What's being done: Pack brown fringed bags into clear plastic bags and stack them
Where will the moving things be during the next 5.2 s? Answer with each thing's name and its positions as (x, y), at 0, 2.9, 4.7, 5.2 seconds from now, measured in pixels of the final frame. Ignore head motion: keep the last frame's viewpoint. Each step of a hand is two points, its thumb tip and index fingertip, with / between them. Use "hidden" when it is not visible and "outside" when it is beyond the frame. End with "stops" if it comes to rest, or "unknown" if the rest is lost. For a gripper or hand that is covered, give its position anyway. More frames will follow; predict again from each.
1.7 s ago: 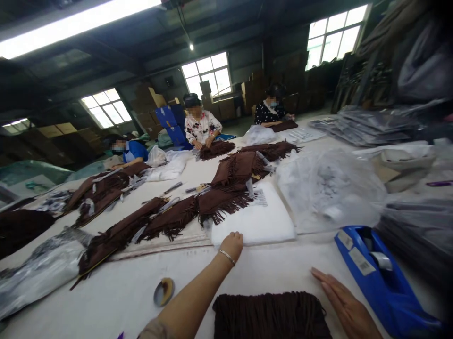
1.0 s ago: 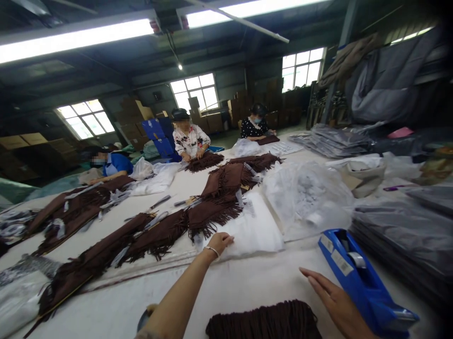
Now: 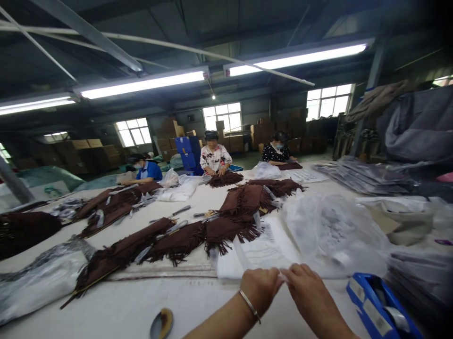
folded brown fringed bag: hidden outside outside (265, 334)
clear plastic packing bag: (268, 259) outside outside outside
left hand: (283, 286)/(278, 282) outside outside outside

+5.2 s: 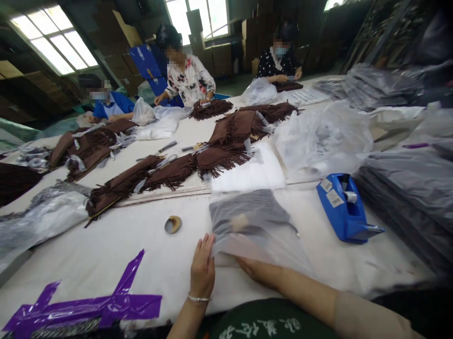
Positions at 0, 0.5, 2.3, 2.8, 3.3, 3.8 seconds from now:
clear plastic packing bag: (255, 231) (256, 231) hidden (245, 203) (259, 239) (259, 232)
left hand: (211, 255)/(215, 237) (208, 266)/(212, 251) unknown

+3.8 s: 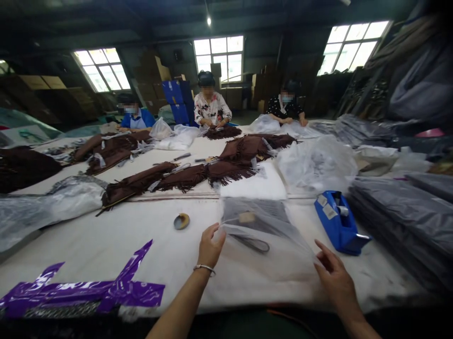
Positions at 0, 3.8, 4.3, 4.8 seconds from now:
clear plastic packing bag: (262, 235) (265, 225) (268, 251) (265, 243)
right hand: (316, 258)/(318, 241) (332, 158)/(328, 158) (273, 309)/(268, 313) (265, 227)/(269, 215)

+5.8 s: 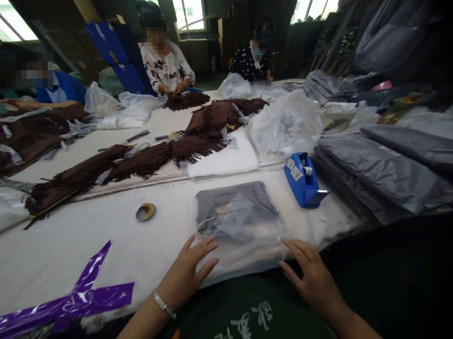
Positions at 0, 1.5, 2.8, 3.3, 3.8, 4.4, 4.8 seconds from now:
clear plastic packing bag: (239, 229) (241, 215) (248, 217) (236, 229) stops
left hand: (213, 265)/(219, 245) (246, 245)/(246, 218) (203, 235)/(204, 238) (201, 229)/(199, 215) (230, 225)/(226, 225) stops
right hand: (284, 265)/(282, 243) (295, 242)/(277, 222) (299, 225)/(293, 224) (277, 228)/(276, 234) (323, 204)/(316, 205) (335, 199)/(329, 201) (333, 194)/(341, 184)

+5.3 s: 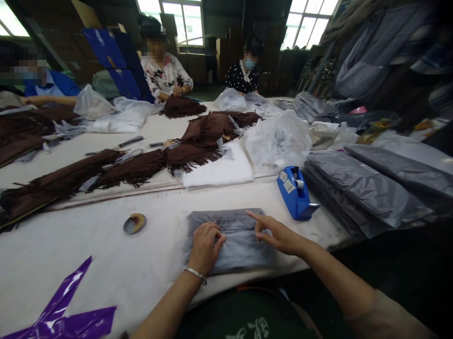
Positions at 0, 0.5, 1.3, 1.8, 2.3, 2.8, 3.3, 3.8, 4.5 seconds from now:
strip of clear tape: (249, 216) (244, 221) (242, 220) (230, 249) (231, 254) (231, 254) (228, 257) (229, 254) (228, 260)
left hand: (223, 237)/(222, 239) (224, 238)/(222, 239) (223, 237)/(223, 238) (230, 262)/(231, 250) (225, 255)/(228, 253) (231, 260)/(231, 258) (220, 256)/(221, 261) (234, 260)/(232, 254) (229, 264)/(229, 265)
right hand: (261, 237)/(251, 213) (248, 221)/(245, 223) (239, 218)/(235, 215) (241, 245)/(236, 232) (243, 250)/(238, 235) (238, 251)/(234, 236) (240, 253)/(237, 237) (240, 250)/(235, 237) (238, 256)/(231, 240)

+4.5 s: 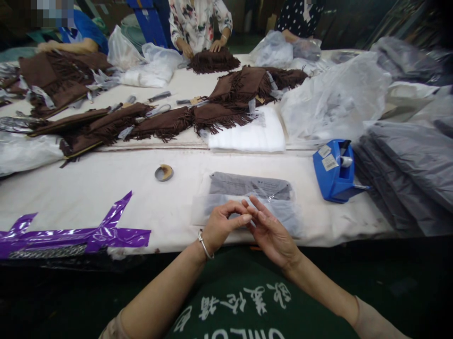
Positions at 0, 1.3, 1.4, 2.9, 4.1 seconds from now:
strip of clear tape: (250, 215) (247, 221) (248, 221) (248, 222) (224, 190)
left hand: (250, 217)/(249, 219) (247, 220)/(245, 224) (246, 218)/(245, 225) (243, 219)/(242, 222) (218, 198)/(213, 203)
right hand: (260, 213)/(254, 199) (257, 217)/(250, 201) (257, 217)/(251, 202) (253, 217)/(246, 207) (233, 192)/(241, 177)

